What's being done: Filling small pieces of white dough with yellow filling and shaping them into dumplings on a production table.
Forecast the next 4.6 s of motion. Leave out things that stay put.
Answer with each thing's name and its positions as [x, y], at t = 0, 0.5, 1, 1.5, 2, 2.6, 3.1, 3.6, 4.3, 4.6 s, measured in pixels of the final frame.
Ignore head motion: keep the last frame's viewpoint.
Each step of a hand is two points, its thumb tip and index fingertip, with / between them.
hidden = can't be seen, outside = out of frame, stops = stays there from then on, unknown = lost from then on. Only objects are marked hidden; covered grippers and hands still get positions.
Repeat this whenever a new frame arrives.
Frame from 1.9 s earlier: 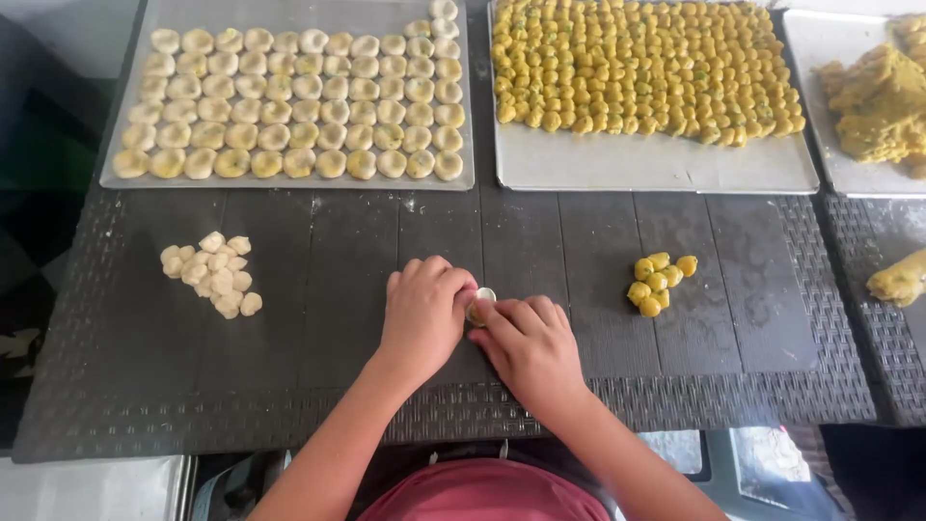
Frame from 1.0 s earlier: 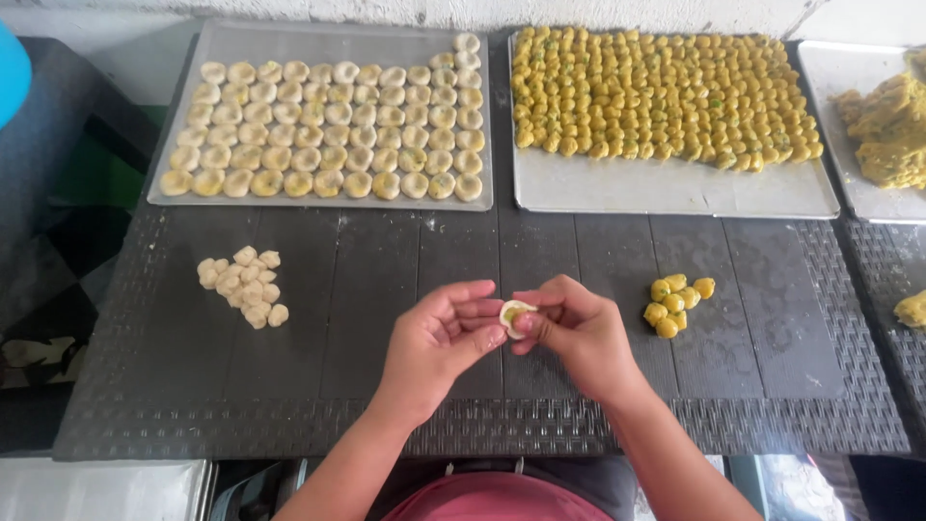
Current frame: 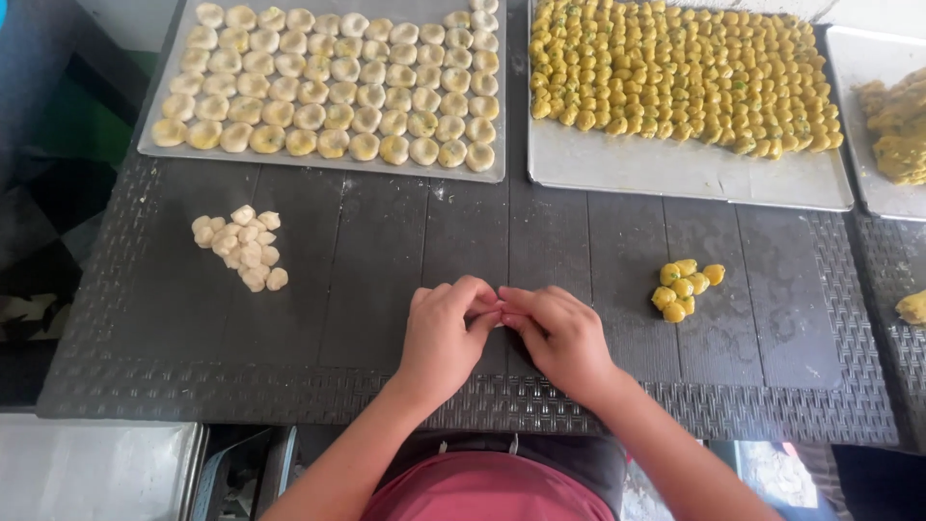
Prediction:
white dough dumpling: [499, 308] [500, 317] [501, 311] [502, 314] [561, 272] [580, 227] stops
white dough dumpling: hidden hidden hidden hidden hidden hidden hidden [516, 288] [505, 324] [506, 323]
left hand: [500, 315]/[495, 304] [474, 325]/[489, 312] [477, 315]/[492, 300] [477, 306]/[488, 292] [492, 300]/[495, 296] [207, 257]/[210, 236] [162, 221]/[158, 208] [439, 287]/[439, 266] [510, 383]/[494, 311] [505, 386]/[506, 318]
right hand: [505, 314]/[501, 300] [493, 324]/[492, 278] [488, 322]/[497, 279] [491, 304]/[495, 279] [569, 262]/[552, 244] [628, 246]/[606, 209] [563, 301]/[556, 281] [513, 298]/[509, 273] [502, 371]/[499, 314] [741, 287]/[719, 241]

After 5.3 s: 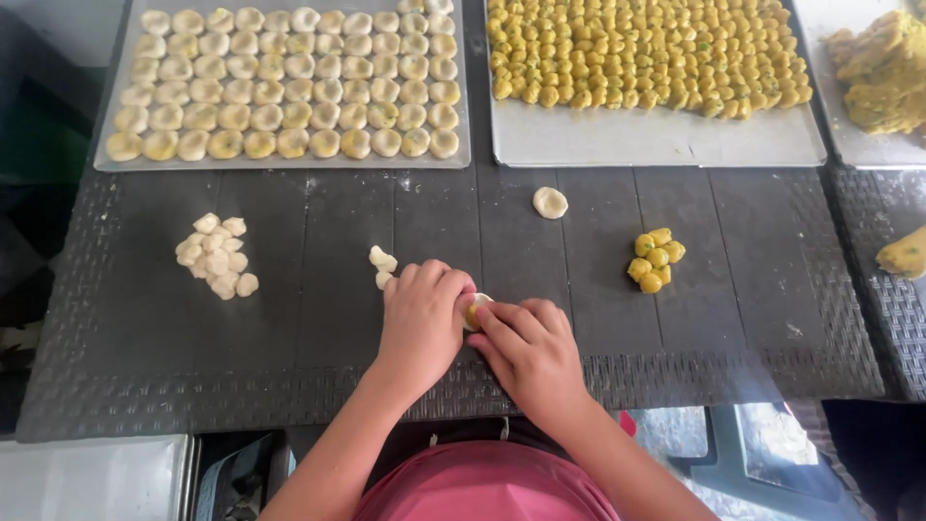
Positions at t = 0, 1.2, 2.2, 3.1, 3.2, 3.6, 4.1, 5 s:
white dough dumpling: [479, 310] [475, 300] [477, 326] [526, 245] [607, 187] [591, 201] stops
white dough dumpling: [383, 279] [383, 279] [383, 279] [407, 320] [430, 327] [471, 301] [484, 312] [481, 312]
yellow filling ball: [674, 252] [674, 252] [674, 252] [674, 252] [674, 252] [674, 252] [674, 252] [514, 295]
left hand: [471, 297]/[468, 298] [474, 306]/[468, 282] [441, 330]/[459, 309] [398, 327]/[408, 311] [421, 333]/[431, 315] [463, 318]/[467, 278] [488, 365]/[483, 296] [477, 306]/[471, 304]
right hand: [475, 336]/[475, 315] [479, 326]/[473, 292] [470, 325]/[472, 294] [539, 254]/[529, 252] [608, 206]/[602, 206] [483, 299]/[479, 291] [522, 320]/[520, 271] [511, 307]/[519, 277]

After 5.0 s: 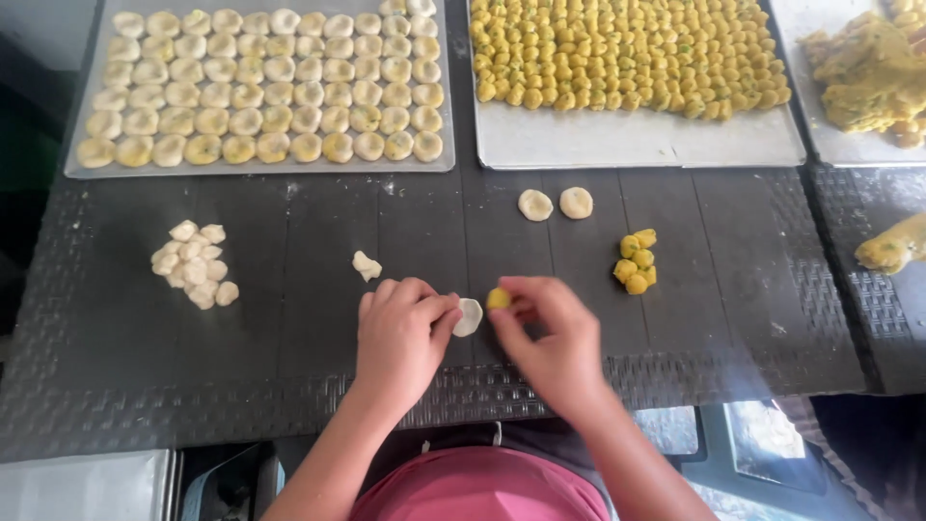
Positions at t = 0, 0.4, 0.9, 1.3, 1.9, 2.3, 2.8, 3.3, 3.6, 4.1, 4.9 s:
white dough dumpling: [466, 317] [460, 320] [470, 299] [450, 312] [452, 321] [453, 327] [453, 323] [537, 222] [562, 222] stops
white dough dumpling: [372, 269] [372, 269] [372, 269] [372, 269] [372, 269] [372, 269] [379, 276] [386, 283] [447, 309] [455, 306] [460, 311]
yellow filling ball: [498, 300] [468, 319] [463, 302] hidden hidden hidden hidden hidden hidden hidden hidden
yellow filling ball: [645, 237] [645, 237] [645, 237] [645, 237] [645, 237] [645, 237] [645, 237] [645, 237] [645, 237] [645, 237] [544, 276]
left hand: [462, 311]/[456, 309] [462, 337]/[455, 318] [451, 325]/[442, 280] [448, 329]/[446, 317] [430, 327]/[438, 296] [415, 328]/[424, 294] [354, 294]/[382, 254] [390, 302]/[383, 271] [438, 320]/[444, 304] [411, 311]/[421, 278] [467, 374]/[472, 314]
right hand: [495, 312]/[503, 281] [459, 329]/[458, 299] [478, 306]/[472, 285] [460, 331]/[447, 307] [454, 317]/[458, 306] [442, 325]/[449, 284] [441, 318]/[440, 299] [555, 236]/[547, 235] [446, 336]/[442, 286] [449, 311]/[456, 306] [670, 257]/[634, 225]

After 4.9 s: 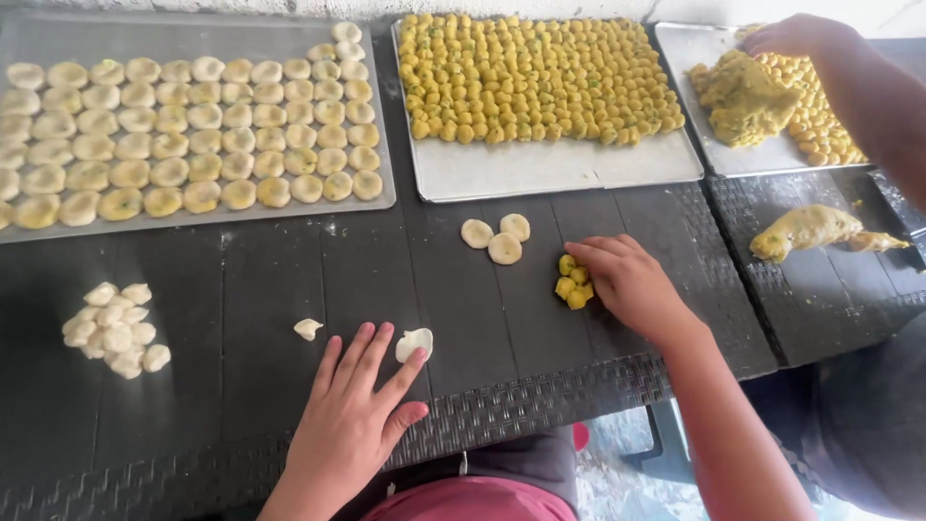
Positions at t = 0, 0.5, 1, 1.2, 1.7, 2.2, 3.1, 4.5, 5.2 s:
white dough dumpling: [414, 346] [413, 355] [412, 356] [415, 355] [413, 306] [415, 337] [417, 347] [435, 240] [435, 240]
white dough dumpling: [307, 329] [307, 329] [307, 329] [307, 329] [307, 329] [307, 329] [307, 329] [416, 349] [417, 347]
yellow filling ball: [491, 303] [421, 340] [418, 360] hidden hidden hidden hidden hidden hidden
yellow filling ball: [567, 265] [567, 265] [567, 265] [567, 265] [567, 265] [567, 265] [567, 265] [567, 265] [557, 249]
left hand: [427, 409]/[425, 348] [409, 344]/[405, 348] [405, 365]/[401, 333] [403, 369]/[409, 351] [417, 329]/[401, 292] [411, 338]/[405, 311] [387, 357]/[396, 328] [433, 399]/[416, 330] [405, 360]/[407, 332]
right hand: [603, 272]/[568, 246] [422, 350]/[415, 319] [415, 358]/[417, 351] [417, 367]/[413, 336] [422, 303]/[414, 305] [423, 342]/[407, 317] [402, 345]/[414, 311] [415, 380]/[412, 344] [560, 262]/[560, 247]

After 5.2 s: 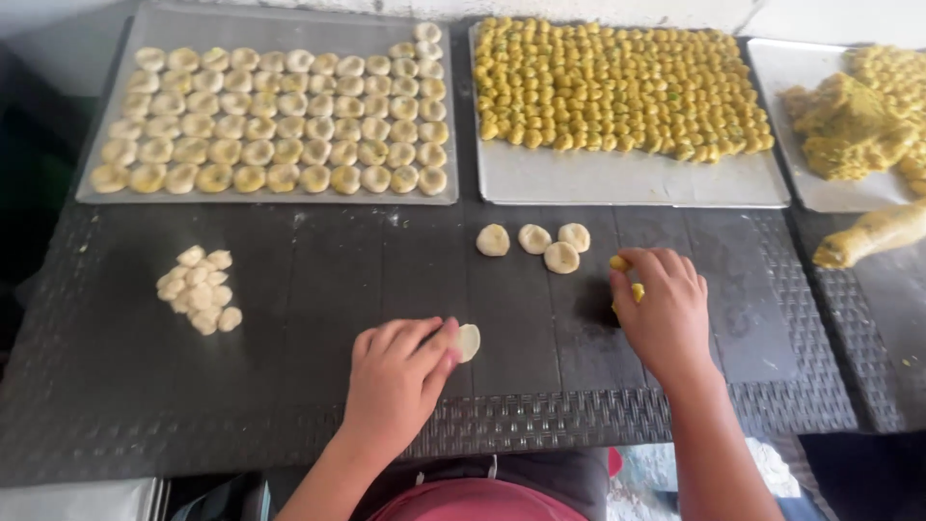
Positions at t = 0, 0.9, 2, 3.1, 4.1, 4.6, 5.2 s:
white dough dumpling: [464, 343] [458, 345] [455, 352] [454, 366] [393, 54] [404, 33] [404, 27]
yellow filling ball: [618, 262] [463, 349] hidden hidden hidden hidden hidden
left hand: [451, 354]/[456, 327] [448, 352]/[453, 336] [453, 365]/[452, 356] [444, 355]/[439, 342] [401, 54]/[393, 38] [411, 33]/[399, 18] outside/[376, 3]
right hand: [619, 276]/[620, 261] [460, 349]/[461, 334] [461, 351]/[458, 320] [448, 329]/[456, 316] [616, 347]/[629, 318] unknown

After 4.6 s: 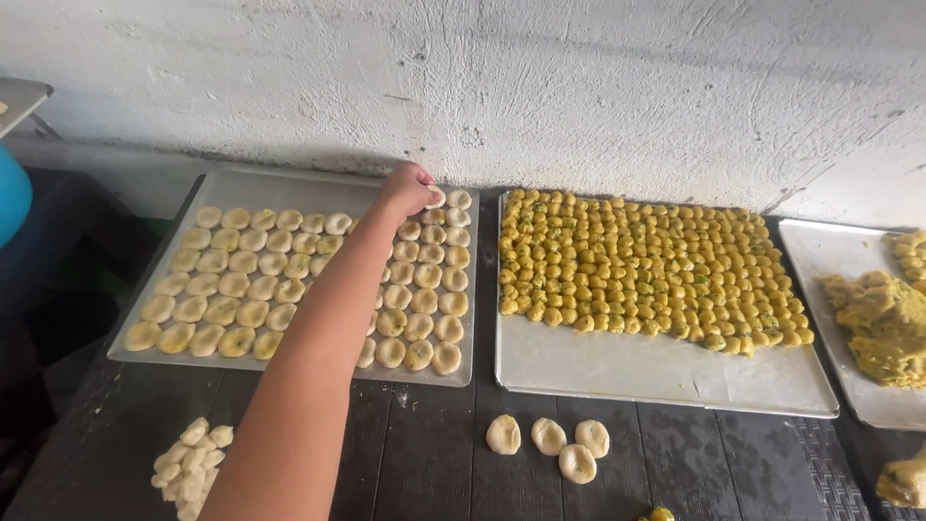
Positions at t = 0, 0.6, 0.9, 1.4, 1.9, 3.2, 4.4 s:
white dough dumpling: [434, 197] [433, 201] [433, 201] [433, 201] [417, 198] [90, 357] [147, 340]
metal tray of white dumplings: [304, 272] [304, 272] [322, 276] [295, 281] [265, 274] outside [298, 382]
left hand: [440, 197]/[432, 184] [397, 187]/[407, 191] [145, 304]/[132, 316] [135, 301]/[107, 319] [63, 270]/[98, 295] outside [36, 441]/[49, 427]

